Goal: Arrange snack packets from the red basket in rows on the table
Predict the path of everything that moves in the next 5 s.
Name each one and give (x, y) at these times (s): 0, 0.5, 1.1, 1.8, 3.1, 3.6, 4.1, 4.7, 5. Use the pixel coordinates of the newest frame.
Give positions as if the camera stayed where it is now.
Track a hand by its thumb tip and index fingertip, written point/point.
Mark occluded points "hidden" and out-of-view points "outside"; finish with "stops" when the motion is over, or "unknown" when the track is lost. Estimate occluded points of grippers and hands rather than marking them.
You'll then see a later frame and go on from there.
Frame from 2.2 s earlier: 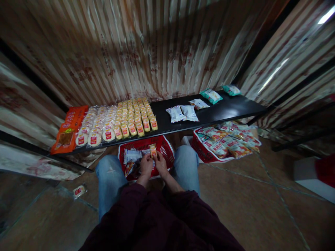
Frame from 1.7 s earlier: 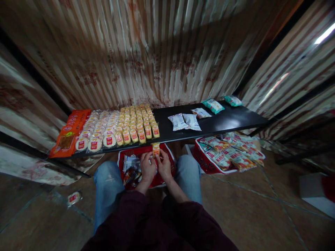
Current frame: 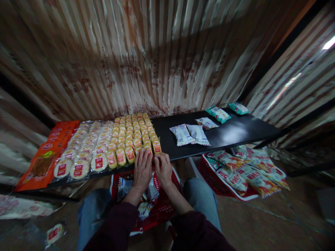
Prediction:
small yellow snack packet with red label: hidden hidden hidden hidden hidden (150, 201) (147, 196) (149, 200) (139, 198)
left hand: (149, 163)/(152, 154) (148, 162)/(152, 153) (149, 162)/(151, 152) (149, 163)/(151, 152) (154, 210)/(156, 203) (152, 203)/(153, 191) (147, 200)/(148, 190) (146, 211)/(145, 195) (139, 203)/(139, 197)
right hand: (157, 157)/(154, 156) (157, 146)/(159, 137) (153, 146)/(155, 136) (158, 148)/(161, 139) unknown

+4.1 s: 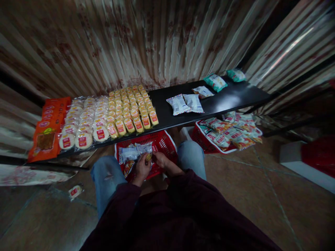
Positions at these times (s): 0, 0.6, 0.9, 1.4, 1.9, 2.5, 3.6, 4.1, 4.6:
small yellow snack packet with red label: (149, 158) (150, 160) (142, 159) (143, 163) (138, 160) (146, 157) (145, 157) (142, 160) (140, 162)
left hand: (149, 161)/(149, 154) (149, 167)/(147, 157) (142, 162)/(142, 159) (139, 162)/(137, 162) (138, 163)/(139, 160) (145, 165)/(145, 160) (147, 168)/(144, 159) (145, 164)/(142, 161) (140, 164)/(138, 161)
right hand: (151, 152)/(150, 154) (152, 154)/(151, 157) (149, 159)/(147, 161) (148, 160)/(146, 159) (145, 166)/(142, 162) (147, 163)/(145, 159) (147, 160)/(146, 158) (148, 162)/(145, 159) (148, 162)/(144, 160)

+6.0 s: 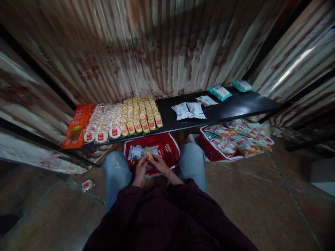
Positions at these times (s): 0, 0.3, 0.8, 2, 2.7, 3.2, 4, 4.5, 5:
small yellow snack packet with red label: (149, 155) (150, 155) (147, 152) (140, 128) (139, 127) stops
left hand: (148, 163)/(147, 157) (149, 163)/(149, 156) (147, 160)/(147, 153) (139, 137)/(138, 129) (141, 135)/(140, 129) (143, 131)/(140, 123) (147, 132)/(142, 123) (146, 131)/(142, 121) (145, 130)/(142, 122)
right hand: (149, 159)/(147, 157) (150, 158)/(148, 158) (149, 155)/(148, 149) (145, 134)/(141, 127) (145, 135)/(139, 128) (152, 124)/(154, 115) (149, 121)/(154, 113) (146, 123)/(153, 114) (146, 123)/(151, 114)

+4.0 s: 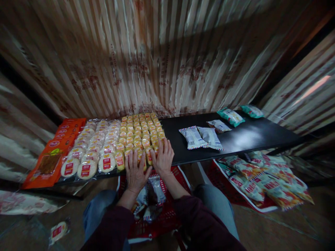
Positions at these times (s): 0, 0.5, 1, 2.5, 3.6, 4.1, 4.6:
left hand: (150, 167)/(144, 154) (148, 165)/(144, 152) (147, 163)/(143, 151) (144, 164)/(142, 152) (136, 214)/(131, 198) (149, 219)/(143, 199) (147, 218)/(142, 199)
right hand: (152, 151)/(159, 140) (149, 153)/(158, 141) (149, 153)/(156, 141) (149, 154)/(156, 142) (164, 212)/(162, 213) (177, 211)/(174, 211) (170, 208)/(170, 206)

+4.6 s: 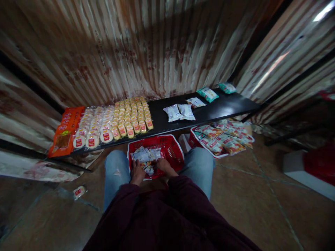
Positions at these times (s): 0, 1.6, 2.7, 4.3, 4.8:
white snack bag with red and orange print: (149, 169) (149, 169) (149, 164) (146, 151) (149, 153)
left hand: (141, 169)/(137, 160) (146, 161)/(139, 157) (144, 167)/(140, 162) (146, 157)/(139, 152) (145, 156)/(143, 152)
right hand: (158, 163)/(158, 163) (165, 159)/(161, 161) (159, 165)/(158, 164) (153, 160)/(151, 148) (154, 160)/(152, 149)

